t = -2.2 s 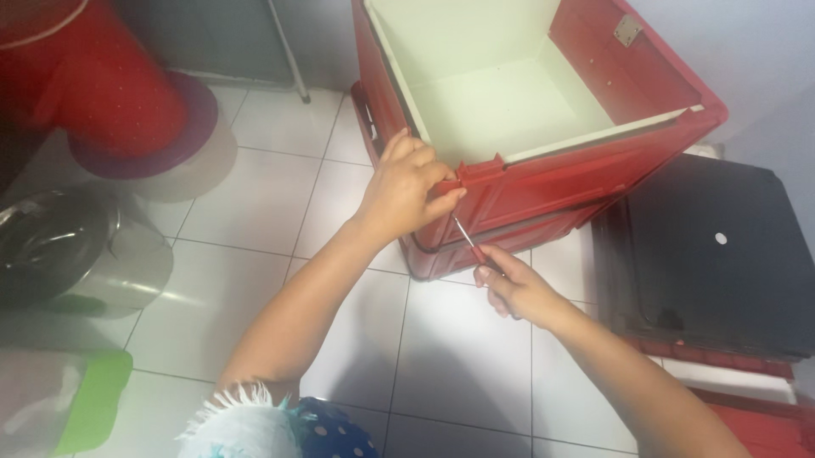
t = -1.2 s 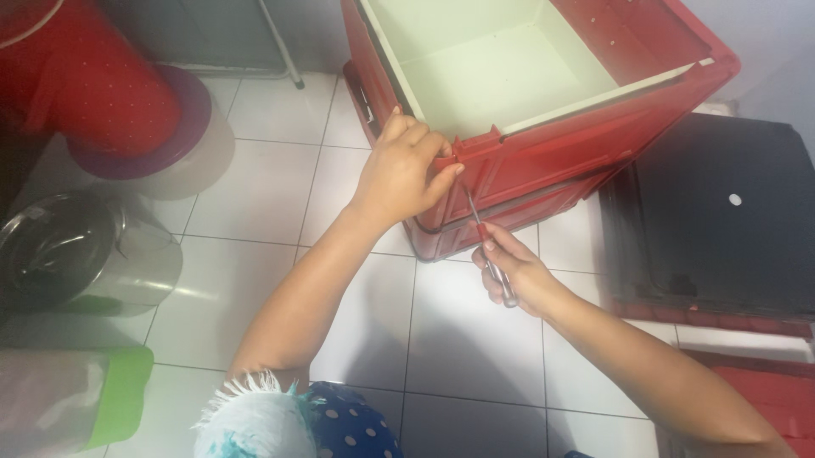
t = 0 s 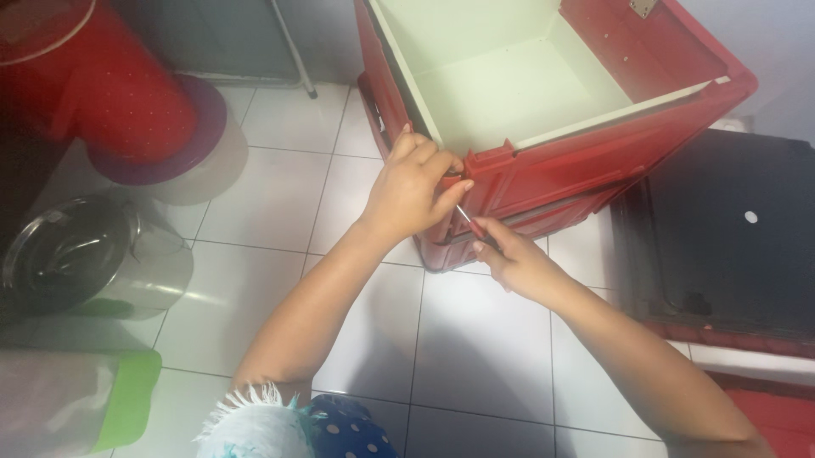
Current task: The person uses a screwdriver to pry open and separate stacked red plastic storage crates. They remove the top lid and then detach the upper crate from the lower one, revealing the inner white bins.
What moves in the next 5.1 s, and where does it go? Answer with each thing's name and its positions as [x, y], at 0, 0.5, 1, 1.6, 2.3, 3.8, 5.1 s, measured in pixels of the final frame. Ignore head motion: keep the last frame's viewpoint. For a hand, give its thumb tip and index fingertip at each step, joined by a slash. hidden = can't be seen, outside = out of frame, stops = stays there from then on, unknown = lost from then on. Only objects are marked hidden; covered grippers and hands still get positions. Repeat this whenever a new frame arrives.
red-handled screwdriver: [476, 229] [491, 255] [498, 252] [496, 252] [483, 258] stops
left hand: [467, 187]/[455, 172] [468, 191]/[453, 177] [463, 184]/[458, 152] [459, 187]/[465, 147] [469, 189]/[463, 146] [474, 187]/[465, 149] [472, 187]/[464, 152]
right hand: [475, 247]/[471, 227] [492, 271]/[486, 250] [509, 274]/[500, 244] [508, 275]/[492, 243] [487, 283]/[489, 257] [483, 278]/[485, 250] [492, 276]/[486, 244]

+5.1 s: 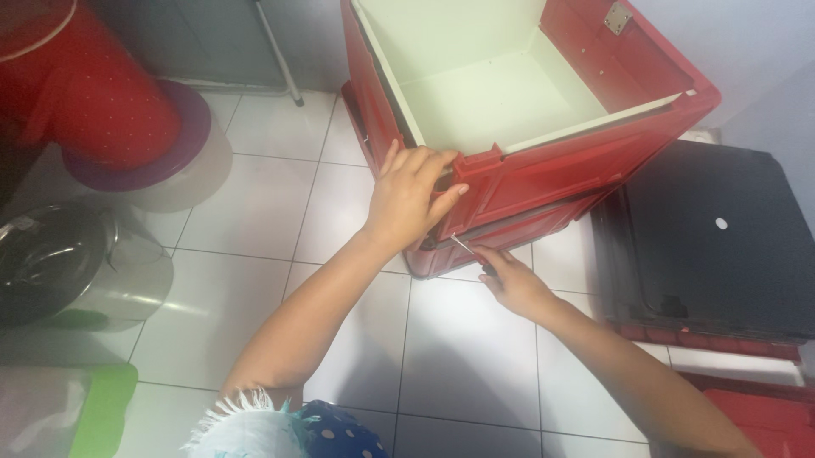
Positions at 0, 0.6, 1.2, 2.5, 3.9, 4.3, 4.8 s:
red-handled screwdriver: [478, 257] [486, 247] [477, 253] [495, 249] [489, 249] [482, 248] [467, 256]
left hand: [463, 189]/[454, 155] [462, 187]/[453, 154] [463, 192]/[449, 155] [463, 192]/[447, 159] [451, 196]/[451, 163] [442, 192]/[448, 159] [455, 197]/[450, 158]
right hand: [483, 278]/[476, 246] [487, 265]/[489, 243] [471, 269]/[480, 246] [502, 269]/[504, 247] [496, 263]/[492, 247] [482, 259]/[467, 240] [471, 278]/[470, 247]

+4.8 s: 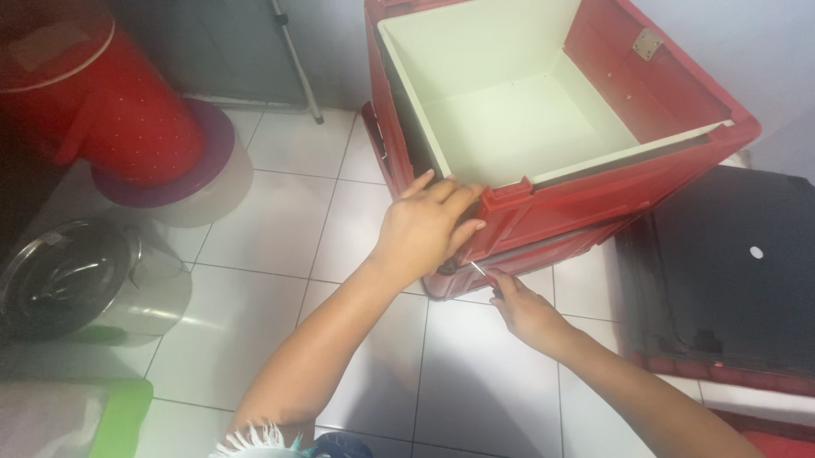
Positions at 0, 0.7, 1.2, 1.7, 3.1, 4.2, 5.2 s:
red-handled screwdriver: [489, 280] [482, 285] [489, 283] [480, 285] [603, 213] [537, 275] [529, 274]
stacked red plastic crates with white inner bin: [537, 148] [537, 148] [537, 148] [537, 148] [522, 166] [490, 147] [484, 144]
left hand: [482, 225]/[479, 186] [484, 227]/[472, 201] [483, 222]/[471, 199] [485, 221]/[470, 199] [417, 211]/[410, 155] [521, 192]/[506, 171] [515, 192]/[501, 171]
right hand: [492, 302]/[492, 271] [479, 302]/[489, 278] [488, 301]/[489, 277] [475, 303]/[484, 281] [596, 203]/[609, 190] [542, 293]/[551, 274] [528, 293]/[535, 279]

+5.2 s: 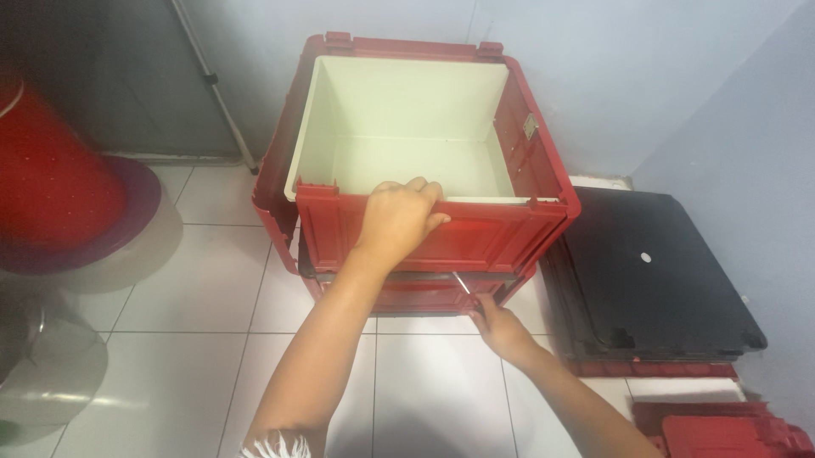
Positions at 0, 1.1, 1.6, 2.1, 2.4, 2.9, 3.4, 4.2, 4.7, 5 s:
red-handled screwdriver: [471, 296] [504, 293] [516, 298] [522, 297] [532, 290] [532, 289] [531, 294] [532, 295] [525, 296] [506, 305]
left hand: [446, 220]/[432, 203] [446, 218]/[440, 203] [469, 221]/[447, 208] [466, 222]/[444, 209] [465, 220]/[443, 206] [465, 221]/[443, 208] stops
right hand: [472, 314]/[477, 301] [507, 308]/[509, 291] [520, 311]/[519, 298] [528, 309]/[525, 293] [535, 304]/[539, 296] [537, 304]/[537, 292] [532, 307]/[527, 290] [534, 307]/[527, 287] [530, 310]/[527, 292] [508, 319]/[509, 308]

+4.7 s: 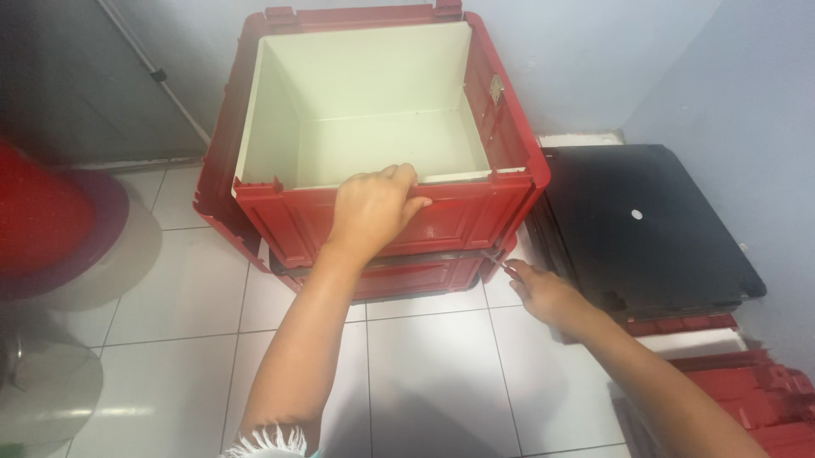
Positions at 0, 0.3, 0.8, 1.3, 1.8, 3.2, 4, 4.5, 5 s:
red-handled screwdriver: [507, 268] [491, 279] [497, 266] [515, 268] [508, 265] [512, 266] [512, 270] [506, 261] [507, 259]
left hand: [426, 204]/[407, 185] [425, 204]/[404, 189] [426, 204]/[404, 186] [411, 201]/[395, 184] [429, 206]/[417, 184] [451, 205]/[436, 188] stops
right hand: [513, 283]/[509, 265] [493, 293]/[494, 282] [505, 283]/[507, 266] [522, 282]/[520, 269] [515, 284]/[513, 269] [519, 281]/[512, 264] [516, 279]/[507, 266] [520, 278]/[505, 256] [523, 276]/[503, 249]

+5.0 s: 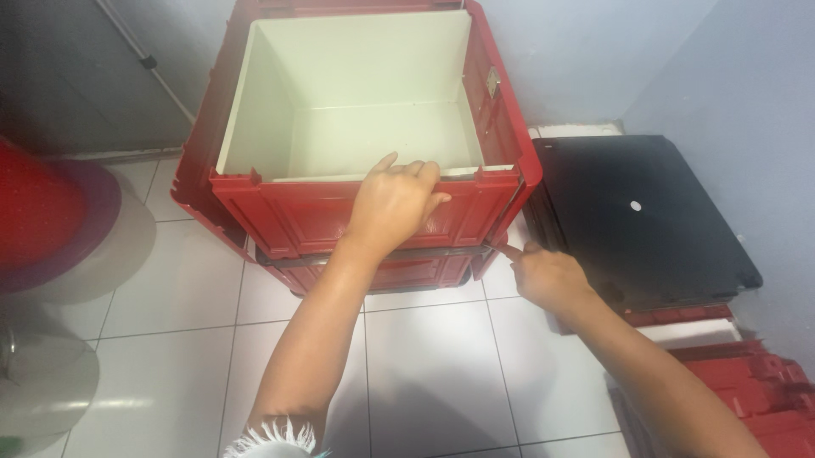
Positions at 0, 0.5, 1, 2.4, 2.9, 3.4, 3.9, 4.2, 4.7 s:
red-handled screwdriver: [504, 251] [503, 260] [469, 268] [469, 266] [467, 264] [473, 257] [476, 264] [476, 281] [476, 261]
stacked red plastic crates with white inner bin: [360, 146] [354, 147] [334, 149] [339, 150] [346, 141] [356, 134] [350, 137] [349, 140] [343, 147]
left hand: [444, 200]/[427, 181] [436, 197]/[418, 181] [392, 206]/[383, 180] [420, 211]/[410, 176] [421, 210]/[411, 177] [424, 204]/[411, 176] [423, 209]/[408, 182] stops
right hand: [520, 268]/[500, 241] [505, 269]/[496, 253] [483, 291]/[471, 260] [482, 289]/[470, 260] [482, 287]/[469, 264] [490, 284]/[475, 255] [486, 283]/[473, 257] [474, 288]/[464, 269] [473, 282]/[465, 268]

